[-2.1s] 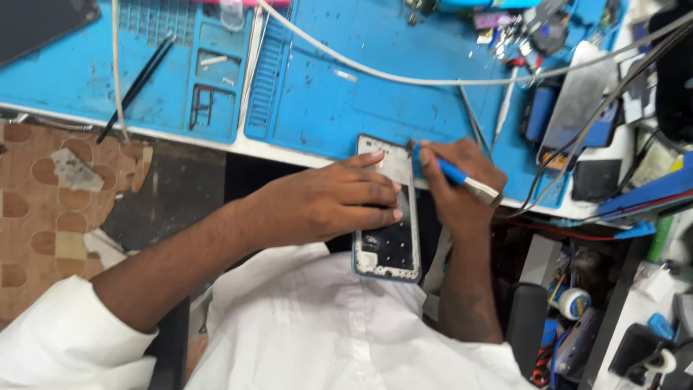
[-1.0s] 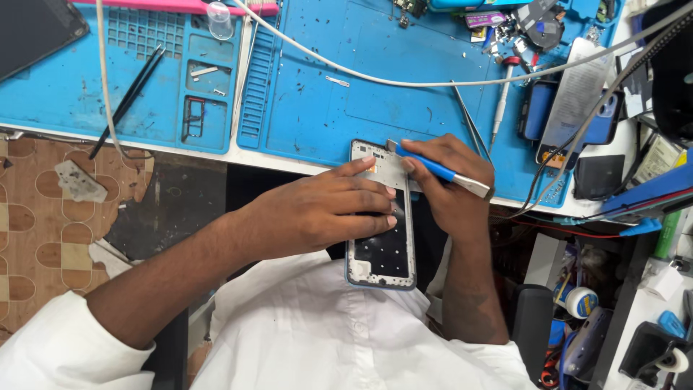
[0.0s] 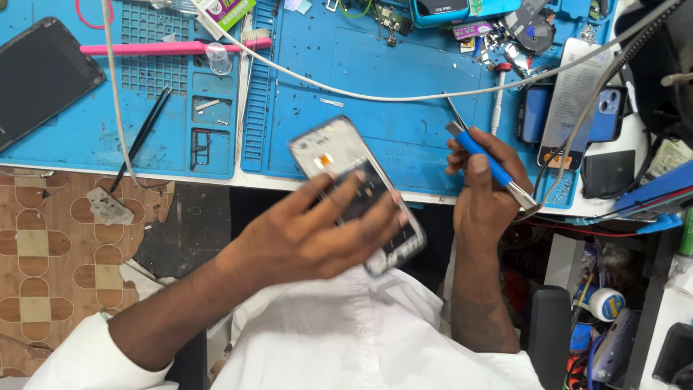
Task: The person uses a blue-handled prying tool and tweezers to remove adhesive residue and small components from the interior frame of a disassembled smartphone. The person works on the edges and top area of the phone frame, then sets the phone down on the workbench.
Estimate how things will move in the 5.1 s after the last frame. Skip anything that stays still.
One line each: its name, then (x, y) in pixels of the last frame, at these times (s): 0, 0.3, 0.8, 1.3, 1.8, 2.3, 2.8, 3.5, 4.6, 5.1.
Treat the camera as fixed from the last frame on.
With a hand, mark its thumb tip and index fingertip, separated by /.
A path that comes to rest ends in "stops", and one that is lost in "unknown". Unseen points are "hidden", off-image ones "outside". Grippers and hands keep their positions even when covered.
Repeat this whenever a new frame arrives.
disassembled smartphone frame: (356, 195) (327, 165) (327, 169) (324, 178) (324, 177) (325, 177) (326, 177) (330, 174) (390, 223) (393, 219)
blue-handled prying tool: (491, 166) (465, 187) (456, 213) (435, 194) (398, 149) (342, 124) (319, 114) (317, 115) (451, 117) (449, 174)
left hand: (367, 236)/(395, 216) (353, 198)/(380, 167) (355, 203)/(377, 168) (357, 207)/(380, 168) (358, 207)/(374, 173) (356, 208)/(371, 180) (358, 205)/(367, 177) (363, 204)/(371, 177) (399, 254)/(425, 238) (390, 248)/(410, 222)
right hand: (476, 162)/(474, 139) (444, 174)/(453, 160) (428, 192)/(440, 177) (407, 174)/(415, 170) (362, 149)/(371, 144) (305, 139)/(318, 133) (285, 129)/(298, 125) (281, 125)/(294, 115) (411, 104)/(414, 93) (417, 153)/(422, 147)

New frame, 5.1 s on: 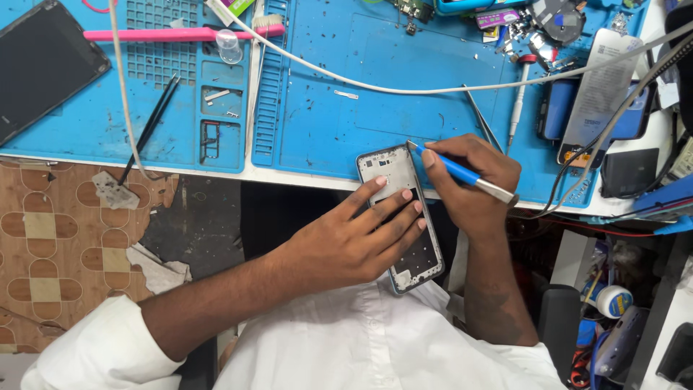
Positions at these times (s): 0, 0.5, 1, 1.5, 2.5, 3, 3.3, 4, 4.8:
blue-handled prying tool: (461, 173) (445, 170) (446, 174) (456, 173) (443, 177) (445, 177) (447, 180) (434, 184) (431, 185)
right hand: (428, 150)/(434, 144) (413, 156)/(417, 143) (414, 158)/(417, 146) (418, 154)/(423, 137) (418, 150)/(424, 137) (418, 150)/(424, 143) (418, 153)/(423, 142) (409, 163)/(414, 148) (407, 160)/(411, 146)

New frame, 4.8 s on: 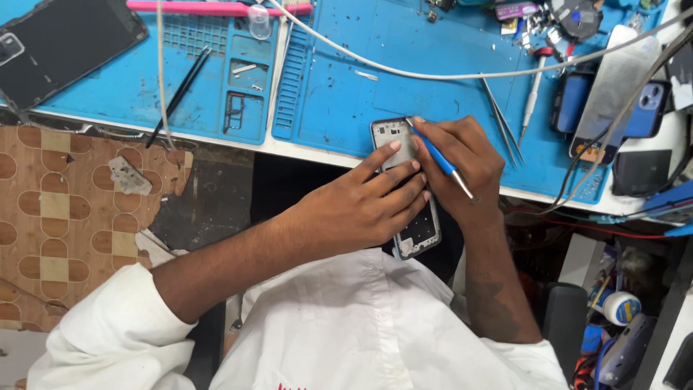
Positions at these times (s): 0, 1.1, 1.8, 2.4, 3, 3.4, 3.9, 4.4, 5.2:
blue-handled prying tool: (440, 159) (449, 155) (457, 143) (444, 147) (449, 149) (449, 149) (444, 148) (490, 145) (466, 165)
right hand: (417, 136)/(421, 120) (418, 129)/(422, 114) (422, 126)/(427, 113) (418, 132)/(422, 119) (418, 130)/(423, 116) (424, 133)/(428, 124) (416, 134)/(420, 121) (454, 117)/(457, 114) (429, 135)/(439, 144)

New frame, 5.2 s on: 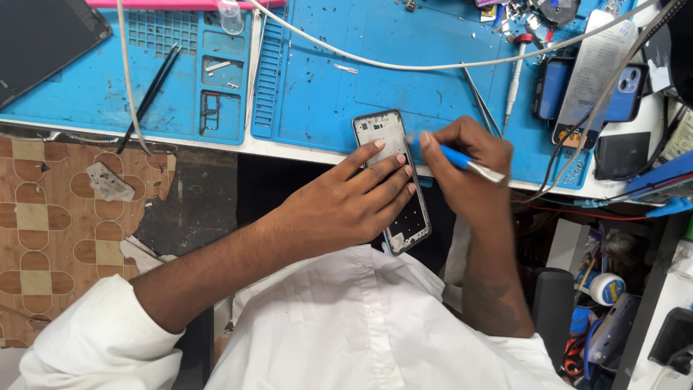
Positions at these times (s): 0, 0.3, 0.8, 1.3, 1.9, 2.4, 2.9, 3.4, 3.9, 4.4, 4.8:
disassembled smartphone frame: (392, 182) (391, 180) (408, 278) (391, 188) (280, 193) (347, 187) (391, 201) (385, 198) stops
blue-handled prying tool: (456, 158) (450, 144) (548, 169) (508, 91) (517, 85) stops
silver tweezers: (482, 105) (482, 105) (482, 105) (482, 105) (506, 101) (515, 85) (533, 124) (451, 163) stops
left hand: (386, 206)/(405, 183) (386, 204)/(405, 182) (389, 305)/(428, 292) (383, 208)/(411, 193) (277, 222)/(292, 207) (351, 211)/(366, 190) (393, 226)/(411, 206) (385, 221)/(404, 204) stops
right hand: (418, 128)/(428, 137) (425, 133)/(431, 139) (543, 123)/(529, 141) (498, 103)/(518, 100) (500, 129)/(512, 134) (517, 119)/(521, 103) (535, 143)/(516, 152) (418, 154)/(426, 143) (412, 147)/(419, 139) stops

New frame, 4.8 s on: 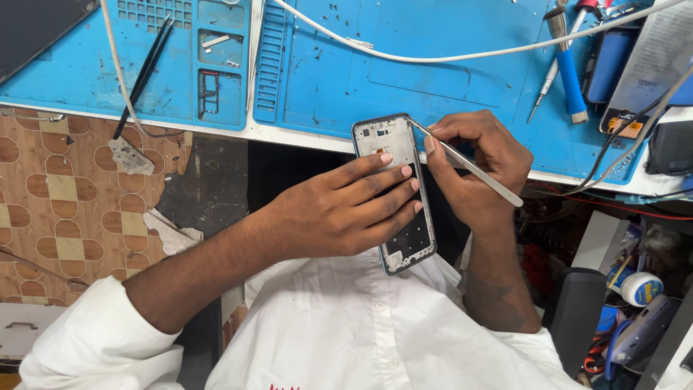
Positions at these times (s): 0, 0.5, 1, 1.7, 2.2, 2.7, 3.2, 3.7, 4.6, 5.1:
disassembled smartphone frame: (394, 193) (395, 193) (395, 192) (381, 161) (387, 218) (364, 137) (357, 135) (389, 130) (398, 157) (386, 143)
silver tweezers: (465, 161) (468, 158) (464, 161) (501, 172) (565, 190) (492, 177) (481, 178) (521, 166) (509, 169) (503, 177)
left hand: (392, 215)/(413, 201) (394, 216)/(413, 201) (393, 215)/(412, 201) (387, 192)/(401, 167) (402, 240)/(425, 229) (382, 168)/(393, 140) (375, 166)/(386, 142) (403, 163)/(409, 136) (418, 191)/(430, 166) (400, 176)/(412, 156)
right hand: (429, 138)/(441, 133) (429, 134)/(438, 128) (428, 134)/(437, 130) (461, 145)/(468, 137) (513, 170)/(524, 158) (452, 171)/(464, 159) (443, 170)/(453, 164) (480, 154)/(491, 147) (467, 167)/(478, 160) (456, 169)/(470, 162)

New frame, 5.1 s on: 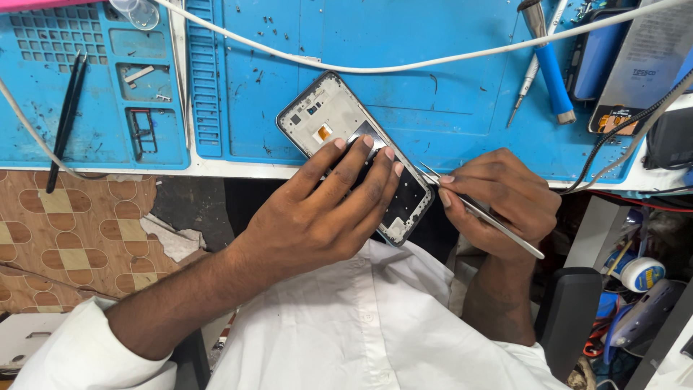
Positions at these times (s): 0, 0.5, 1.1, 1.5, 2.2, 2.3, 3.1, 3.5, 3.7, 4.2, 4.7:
disassembled smartphone frame: (356, 158) (356, 160) (362, 167) (361, 167) (359, 172) (357, 174) (358, 173) (361, 169) (362, 164) (359, 165) (353, 169)
silver tweezers: (482, 212) (482, 212) (480, 212) (476, 213) (436, 180) (423, 169) (402, 152) (468, 226) (492, 249) (492, 244) (429, 173)
left hand: (374, 195)/(386, 171) (375, 196)/(389, 169) (380, 206)/(393, 180) (380, 208)/(393, 182) (371, 207)/(383, 176) (370, 209)/(379, 175) (370, 208)/(373, 177) (373, 203)/(387, 174) (374, 201)/(394, 173) (375, 199)/(392, 173) (364, 201)/(374, 171)
right hand: (438, 182)/(451, 176) (437, 183)/(452, 178) (440, 183)/(451, 179) (435, 184)/(448, 179) (396, 149)/(402, 144) (384, 138)/(389, 135) (359, 121)/(365, 112) (424, 195)/(427, 183) (454, 221)/(459, 209) (453, 214)/(459, 208) (390, 145)/(394, 135)

